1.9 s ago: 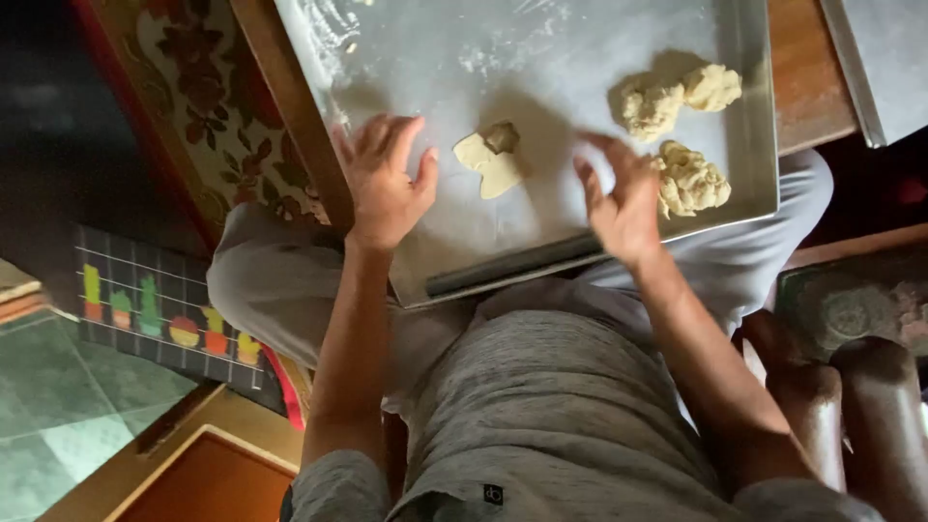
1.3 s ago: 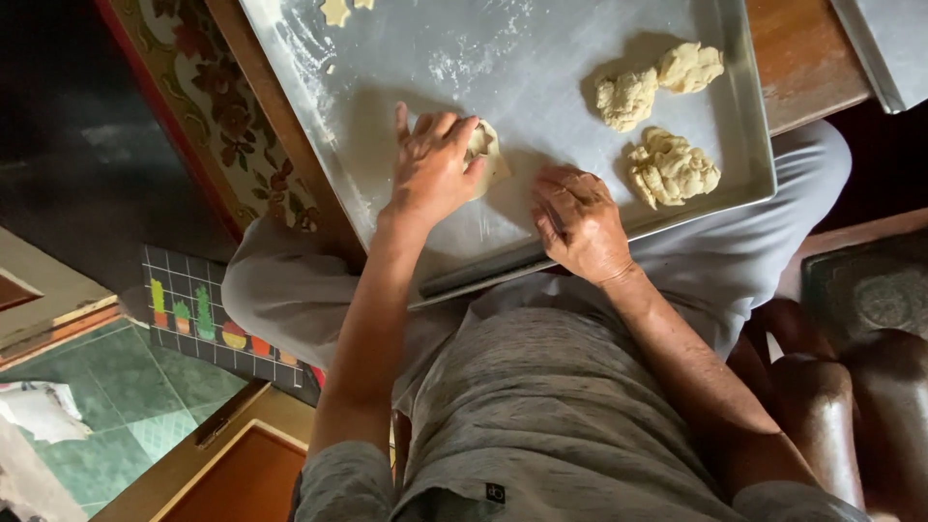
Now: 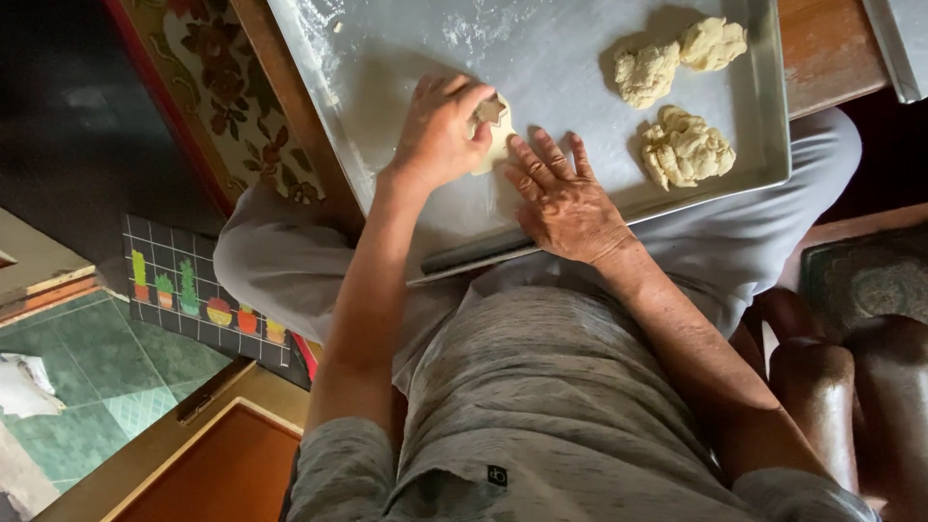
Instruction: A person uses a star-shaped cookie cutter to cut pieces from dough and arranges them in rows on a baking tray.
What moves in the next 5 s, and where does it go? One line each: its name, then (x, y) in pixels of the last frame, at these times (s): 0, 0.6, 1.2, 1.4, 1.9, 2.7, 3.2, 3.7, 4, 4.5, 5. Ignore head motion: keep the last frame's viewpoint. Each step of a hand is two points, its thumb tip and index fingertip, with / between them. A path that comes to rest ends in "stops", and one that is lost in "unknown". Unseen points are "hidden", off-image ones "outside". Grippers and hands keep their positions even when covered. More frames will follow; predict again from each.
star-shaped metal cookie cutter: (487, 110) (487, 111) (481, 110) (474, 96) (475, 119) (477, 150) (485, 144) stops
left hand: (484, 126)/(491, 91) (490, 128)/(487, 96) (485, 124)/(486, 99) (477, 110)/(483, 81) (484, 160)/(483, 126) (490, 164)/(479, 125) (348, 80)/(322, 56) (346, 58)/(306, 27) (354, 60)/(312, 21) stops
right hand: (517, 213)/(506, 166) (521, 210)/(509, 167) (512, 195)/(511, 166) (513, 200)/(509, 162) (529, 181)/(523, 150) (529, 175)/(523, 153) (511, 176)/(521, 144) (495, 160)/(499, 129) (493, 153)/(491, 129) (492, 153)/(491, 127) (524, 122)/(507, 98)

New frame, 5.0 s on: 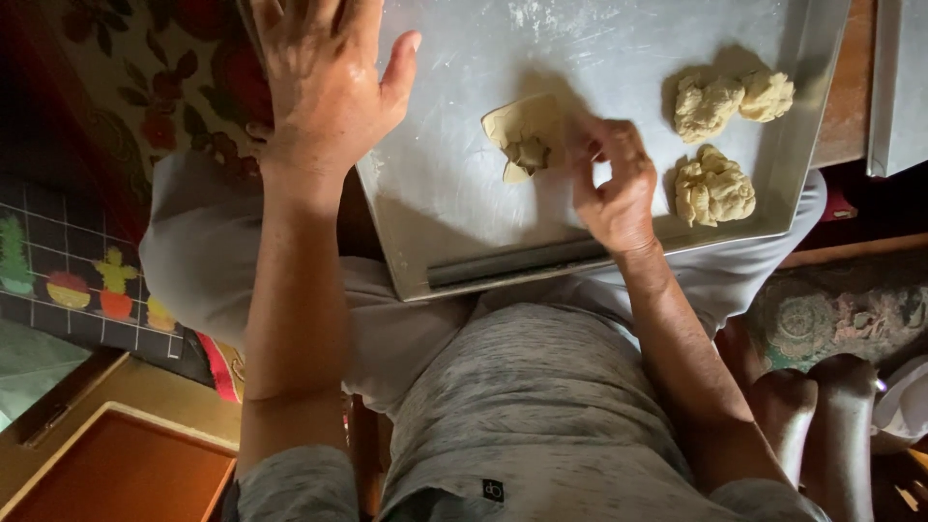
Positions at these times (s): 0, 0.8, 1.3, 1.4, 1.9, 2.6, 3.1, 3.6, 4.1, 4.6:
star-shaped metal cookie cutter: (529, 152) (529, 152) (529, 152) (529, 152) (529, 152) (529, 152) (525, 150) (524, 151) (527, 160) (484, 196)
flat rolled piece of dough: (522, 126) (522, 126) (522, 126) (522, 126) (522, 126) (522, 126) (522, 126) (522, 126) (522, 126) (529, 149)
left hand: (409, 27)/outside (411, 32)/outside (420, 29)/outside (420, 31)/outside (422, 40)/outside (516, 158)/(508, 121) (517, 169)/(523, 139) (523, 165)/(520, 137) (520, 166)/(526, 145) (488, 207)/(483, 184)
right hand: (587, 143)/(580, 115) (446, 119)/(474, 30) (443, 109)/(477, 25) (443, 109)/(476, 26) (444, 105)/(480, 22) (631, 133)/(611, 117) (552, 172)/(564, 150) (549, 157)/(552, 154) (550, 144)/(554, 137) (566, 165)/(559, 155)

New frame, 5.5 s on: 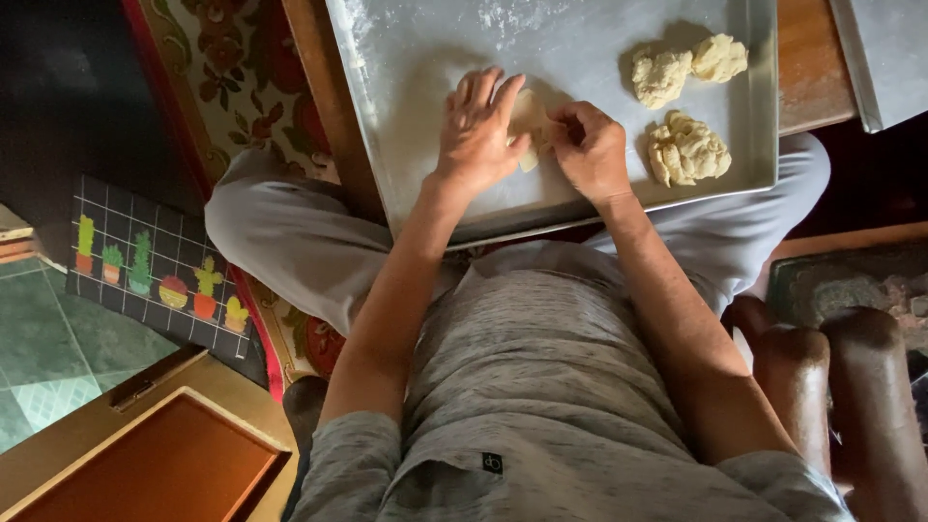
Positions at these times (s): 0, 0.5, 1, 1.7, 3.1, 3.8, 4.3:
left hand: (527, 134)/(515, 77) (537, 186)/(544, 139) (523, 183)/(528, 143) (518, 180)/(520, 166) (514, 138)/(505, 141) (474, 163)/(504, 149) (484, 149)/(503, 146)
right hand: (561, 128)/(552, 118) (550, 126)/(552, 118) (559, 130)/(560, 119) (556, 152)/(554, 117) (544, 167)/(543, 116) (535, 160)/(527, 155) (539, 131)/(538, 124)

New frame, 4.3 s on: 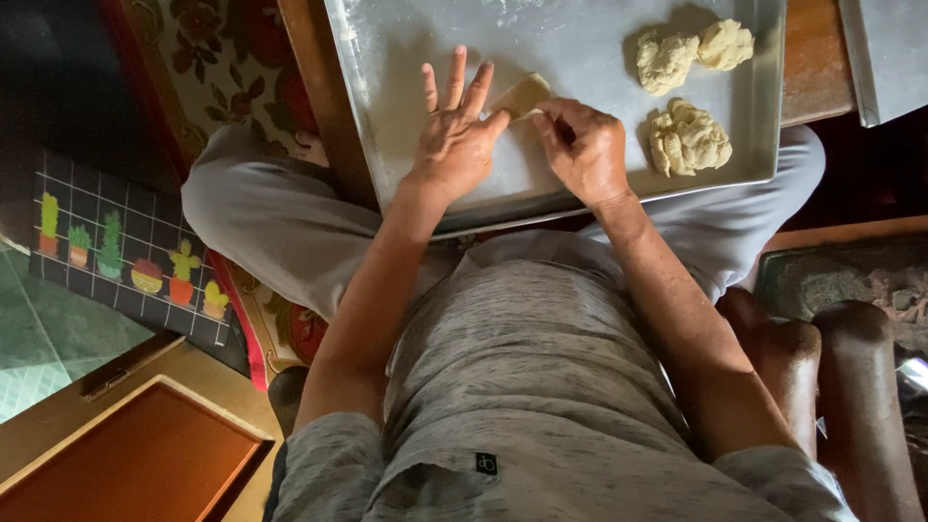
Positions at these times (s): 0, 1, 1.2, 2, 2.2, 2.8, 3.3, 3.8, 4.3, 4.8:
flat rolled piece of dough: (522, 100) (523, 100) (527, 107) (512, 113) (518, 113) (525, 108) (534, 105) (541, 106) stops
left hand: (479, 132)/(500, 130) (508, 159)/(510, 116) (505, 160)/(512, 119) (502, 158)/(512, 104) (503, 157)/(513, 107) (501, 161)/(509, 116) (503, 163)/(510, 115) (504, 160)/(510, 115) (502, 156)/(510, 118) (499, 154)/(505, 122)
right hand: (539, 115)/(538, 107) (531, 120)/(528, 123) (548, 93)/(546, 99) (528, 112)/(519, 104) (525, 84)/(523, 99) (548, 88)/(544, 86) (567, 80)/(557, 77) (580, 91)/(574, 94) (589, 101)/(587, 102) (586, 105)/(580, 106)

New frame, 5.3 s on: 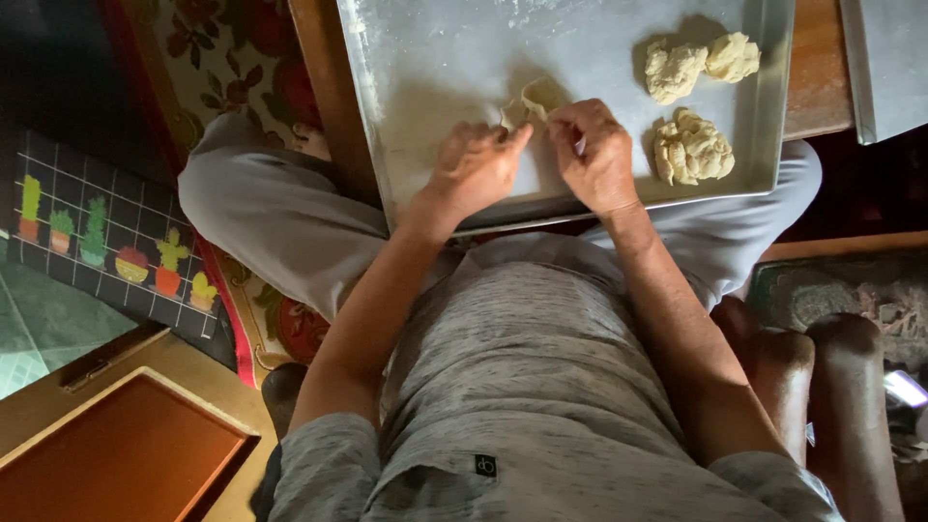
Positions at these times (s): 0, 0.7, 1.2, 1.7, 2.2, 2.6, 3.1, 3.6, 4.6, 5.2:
flat rolled piece of dough: (536, 101) (558, 95) (548, 98) (538, 99) (540, 107) (538, 102) (534, 101) (537, 102) (535, 97) (530, 98)
left hand: (513, 150)/(536, 125) (514, 158)/(526, 129) (529, 125)/(507, 131) (514, 117)/(513, 119) (508, 116)/(512, 114) (523, 97)/(504, 111) (507, 92)/(504, 105) (524, 96)/(528, 102) (510, 92)/(507, 101) (508, 71)/(513, 79)
right hand: (558, 123)/(551, 123) (581, 80)/(571, 83) (539, 143)/(534, 144) (565, 128)/(563, 111) (554, 140)/(549, 141) (573, 116)/(559, 93) (542, 121)/(533, 93) (555, 127)/(536, 87) (553, 121)/(529, 91) (549, 120)/(531, 90)

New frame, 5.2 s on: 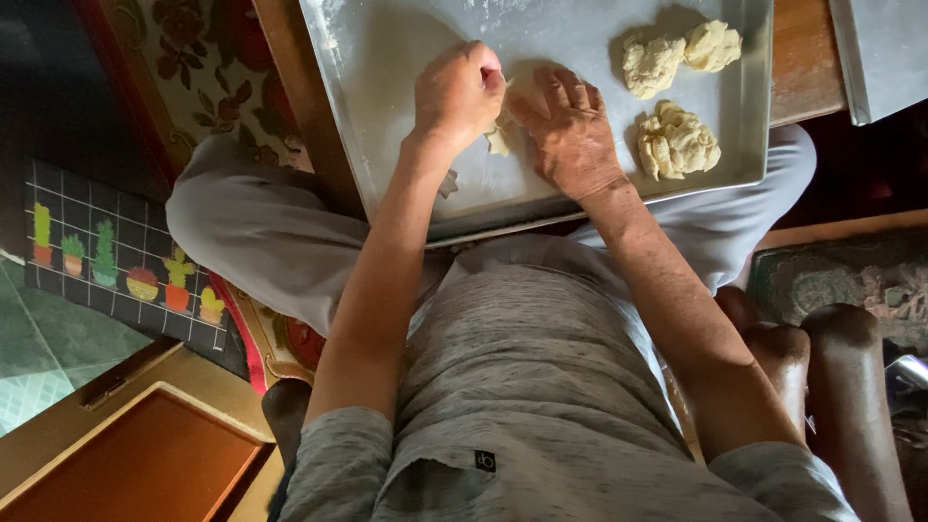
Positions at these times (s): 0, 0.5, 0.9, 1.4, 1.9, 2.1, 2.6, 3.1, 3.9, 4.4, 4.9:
left hand: (485, 75)/(491, 82) (478, 82)/(491, 100) (490, 70)/(499, 80) (497, 80)/(499, 99) (498, 77)/(497, 92) (494, 77)/(487, 78) (503, 62)/(514, 55) (518, 58)/(531, 47) (502, 126)/(512, 85) (480, 119)/(493, 93) (491, 120)/(488, 124)
right hand: (530, 122)/(508, 93) (535, 131)/(509, 94) (536, 134)/(511, 96) (534, 129)/(511, 87) (538, 128)/(511, 87) (531, 131)/(508, 91) (536, 138)/(509, 97) (536, 131)/(505, 92) (557, 123)/(539, 120) (536, 130)/(543, 131) (540, 144)/(529, 141)

